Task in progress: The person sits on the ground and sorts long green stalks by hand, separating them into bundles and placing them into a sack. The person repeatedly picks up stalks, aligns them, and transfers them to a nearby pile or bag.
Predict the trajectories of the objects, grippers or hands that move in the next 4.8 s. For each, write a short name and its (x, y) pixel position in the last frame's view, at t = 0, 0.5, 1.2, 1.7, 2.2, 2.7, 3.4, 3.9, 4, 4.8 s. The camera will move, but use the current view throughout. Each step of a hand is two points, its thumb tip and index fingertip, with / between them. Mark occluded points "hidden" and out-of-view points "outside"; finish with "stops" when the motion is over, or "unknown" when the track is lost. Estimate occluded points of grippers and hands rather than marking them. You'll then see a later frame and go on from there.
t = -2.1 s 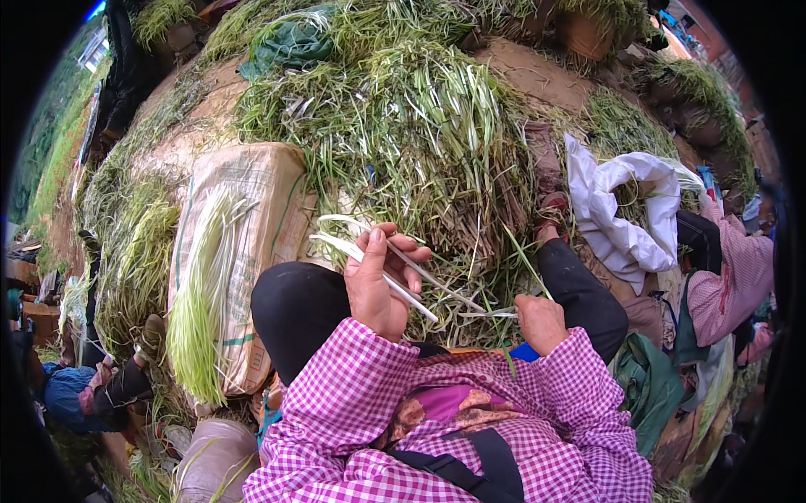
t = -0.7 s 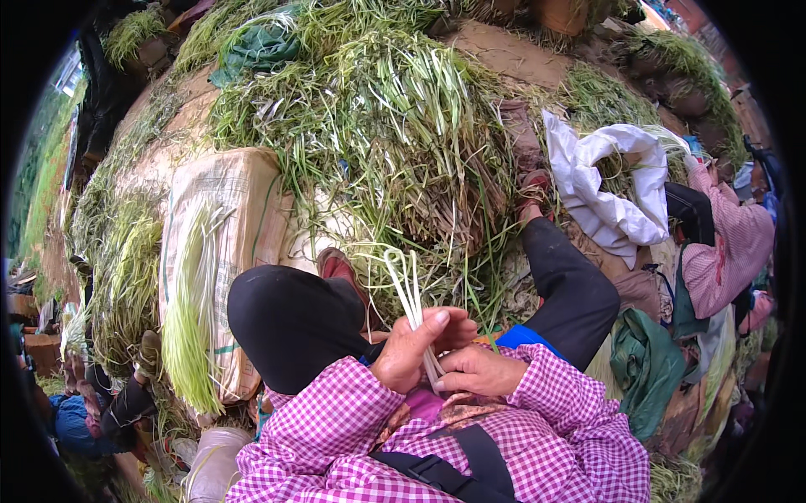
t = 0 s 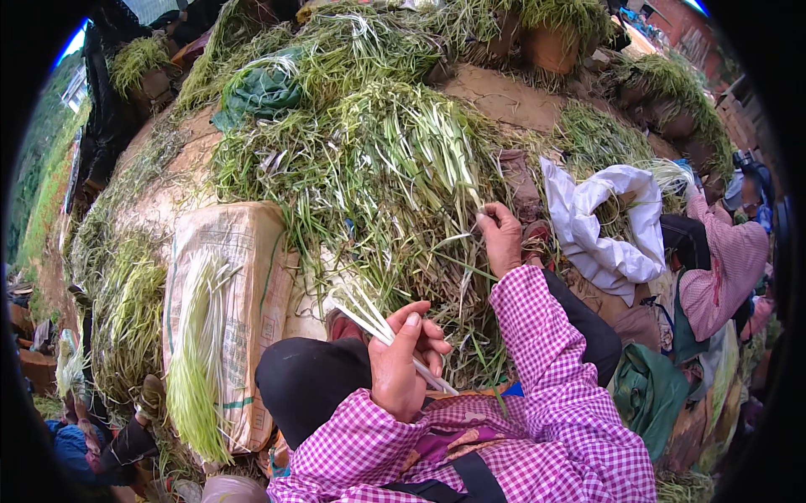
bunch of peeled white stalks: (384, 334) (390, 333) (396, 323) (420, 260) (391, 353) (360, 370) (402, 352) (363, 351) (379, 351) (380, 363)
long green stalk: (469, 189) (493, 179) (503, 205) (459, 235) (452, 311) (411, 323) (445, 308) (393, 305) (413, 303) (551, 309)
left hand: (412, 316)/(425, 305) (418, 317)/(432, 308) (424, 312)/(432, 304) (456, 264)/(451, 259) (439, 357)/(443, 343) (404, 365)/(410, 347) (438, 343)/(440, 338) (398, 331)/(404, 328) (417, 337)/(424, 334) (409, 349)/(416, 350)
right hand: (482, 218)/(482, 213) (515, 203)/(506, 206) (528, 245)/(520, 246) (466, 297)/(459, 292) (465, 225)/(464, 210) (475, 243)/(471, 222) (459, 336)/(453, 333) (501, 390)/(501, 382) (497, 372)/(498, 359) (593, 284)/(586, 284)

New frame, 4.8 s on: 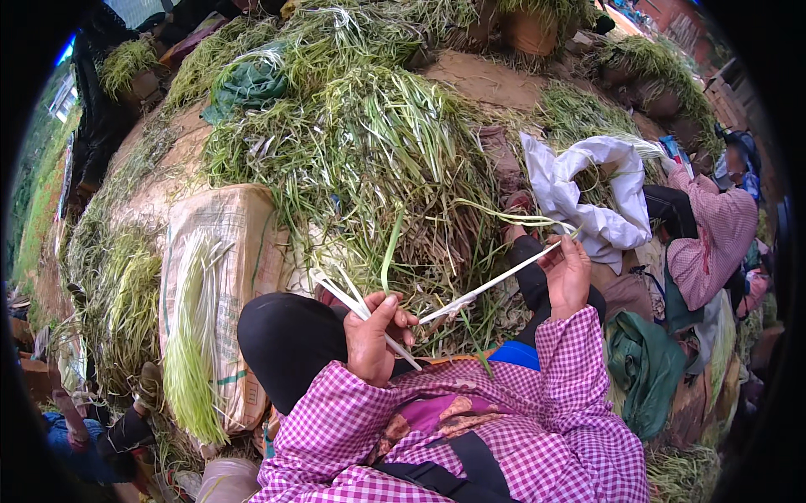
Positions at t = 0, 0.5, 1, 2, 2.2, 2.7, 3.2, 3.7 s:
bunch of peeled white stalks: (361, 312) (371, 323) (278, 304) (413, 321) (418, 330) (335, 263) (344, 275) (360, 275)
long green stalk: (529, 262) (497, 242) (343, 312) (424, 320) hidden hidden hidden hidden
long green stalk: hidden hidden hidden hidden hidden hidden (451, 163) (484, 140)
left hand: (388, 296)/(395, 298) (406, 314)/(400, 287) (277, 269)/(298, 263) (427, 315)/(450, 310) (433, 328)/(456, 318) (357, 240)/(373, 226) (372, 253)/(384, 244) (389, 257)/(400, 248)
right hand: (569, 235)/(562, 235) (496, 233)/(492, 238) (436, 338)/(421, 341) (444, 354)/(435, 354) (440, 378)/(429, 379) (451, 267)/(445, 271) (465, 186)/(465, 186) (491, 184)/(485, 188)

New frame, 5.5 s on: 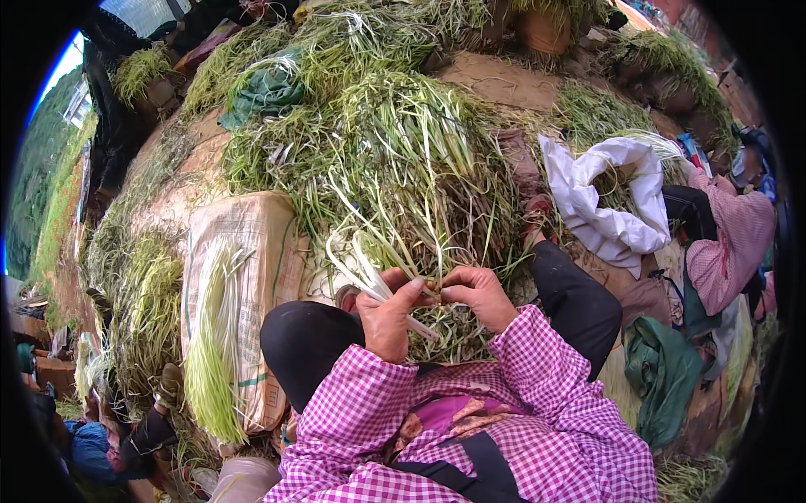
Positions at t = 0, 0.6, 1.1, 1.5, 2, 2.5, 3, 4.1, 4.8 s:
bunch of peeled white stalks: (377, 289) (386, 287) (358, 284) (378, 287) (360, 294) (410, 303) (311, 301) (375, 302) (382, 300)
long green stalk: (405, 251) (418, 254) (376, 254) (410, 255) (541, 267) (417, 248) (304, 255) hidden hidden
left hand: (416, 279)/(407, 270) (428, 281)/(419, 262) (402, 271)/(394, 256) (425, 283)/(412, 270) (394, 280)/(388, 269) (445, 297)/(451, 285) (318, 270)/(328, 268) (398, 282)/(412, 280) (406, 285)/(419, 281)
right hand: (444, 293)/(439, 289) (442, 288)/(439, 286) (475, 306)/(473, 304) (437, 303)/(435, 297) (581, 234)/(576, 236) (441, 273)/(436, 240) (497, 284)/(496, 287) (452, 215)/(457, 213) (499, 170)/(488, 173)

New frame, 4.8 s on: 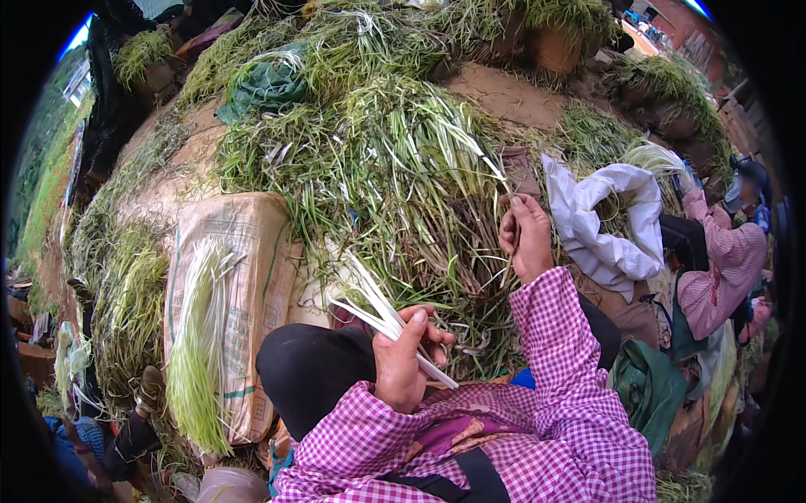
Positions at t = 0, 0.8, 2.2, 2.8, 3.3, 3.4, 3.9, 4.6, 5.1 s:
bunch of peeled white stalks: (390, 327) (397, 317) (410, 325) (408, 324) (374, 324) (384, 324) (338, 335) (250, 314) (407, 339)
long green stalk: (491, 166) (471, 251) (444, 282) (482, 275) (553, 296) (554, 284) (380, 337) (344, 316) (441, 353)
left hand: (418, 313)/(430, 309) (430, 309)/(428, 299) (446, 319)/(451, 314) (443, 320)/(444, 317) (401, 309)/(391, 292) (418, 313)/(412, 295) (352, 312)/(370, 299) (242, 279)/(264, 259) (428, 317)/(429, 310)
right hand: (517, 197)/(504, 197) (477, 329)/(465, 328) (471, 338)/(472, 325) (478, 314)/(476, 307) (583, 274)/(581, 272) (564, 272)/(563, 269) (459, 359)/(436, 356) (496, 347)/(496, 332) (472, 360)/(465, 356)

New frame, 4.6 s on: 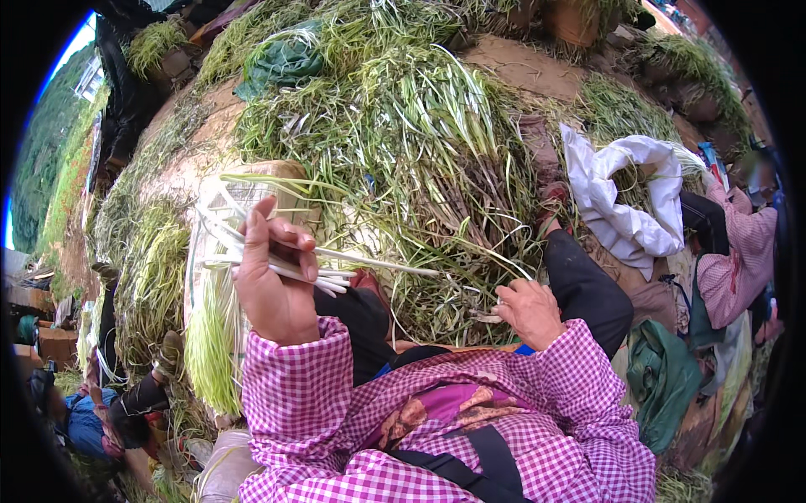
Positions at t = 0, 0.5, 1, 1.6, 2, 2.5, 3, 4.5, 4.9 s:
bunch of peeled white stalks: (252, 251) (406, 287) (415, 299) (367, 236) (376, 251) (379, 251) (393, 252) (400, 283) (389, 285)
long green stalk: (340, 255) (440, 302) (433, 288) hidden hidden hidden hidden hidden hidden
long green stalk: hidden hidden hidden hidden hidden (499, 102) (495, 179) (473, 234) (554, 253)
left hand: (245, 218)/(267, 202) (426, 264)/(431, 259) (437, 289)/(451, 279) (390, 213)/(403, 199) (408, 235)/(418, 225) (412, 237)/(422, 228) (433, 246)/(433, 236) (435, 276)/(446, 276) (419, 276)/(428, 271)
right hand: (504, 307)/(505, 292) (472, 312)/(466, 309) (473, 328)/(464, 327) (484, 234)/(480, 237) (486, 176)/(492, 174) (525, 129)/(508, 137) (501, 234)/(483, 239) (459, 265)/(450, 263) (585, 235)/(580, 234)

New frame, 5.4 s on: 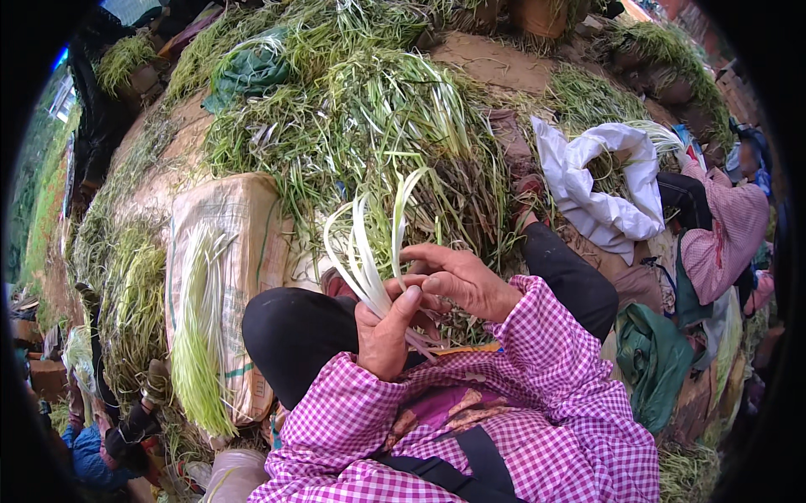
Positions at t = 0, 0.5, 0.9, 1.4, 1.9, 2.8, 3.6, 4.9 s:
bunch of peeled white stalks: (375, 297) (225, 301) (295, 279) (358, 268) (356, 272) (374, 272) (339, 290) (387, 294)
long green stalk: (398, 233) (312, 291) (373, 284) hidden hidden hidden hidden hidden
long green stalk: hidden hidden hidden hidden (448, 127) (431, 229) (372, 242) (399, 225)
left hand: (411, 289)/(425, 280) (207, 266)/(231, 246) (306, 245)/(324, 234) (379, 247)/(395, 248) (386, 258)/(399, 253) (412, 265)/(411, 256) (382, 276)/(383, 272) (422, 290)/(430, 281)
right hand: (419, 274)/(401, 259) (473, 314)/(481, 310) (453, 305)/(442, 298) (459, 207)/(458, 209) (456, 158)/(455, 159) (447, 293)/(440, 292) (490, 311)/(493, 309) (426, 264)/(414, 250)

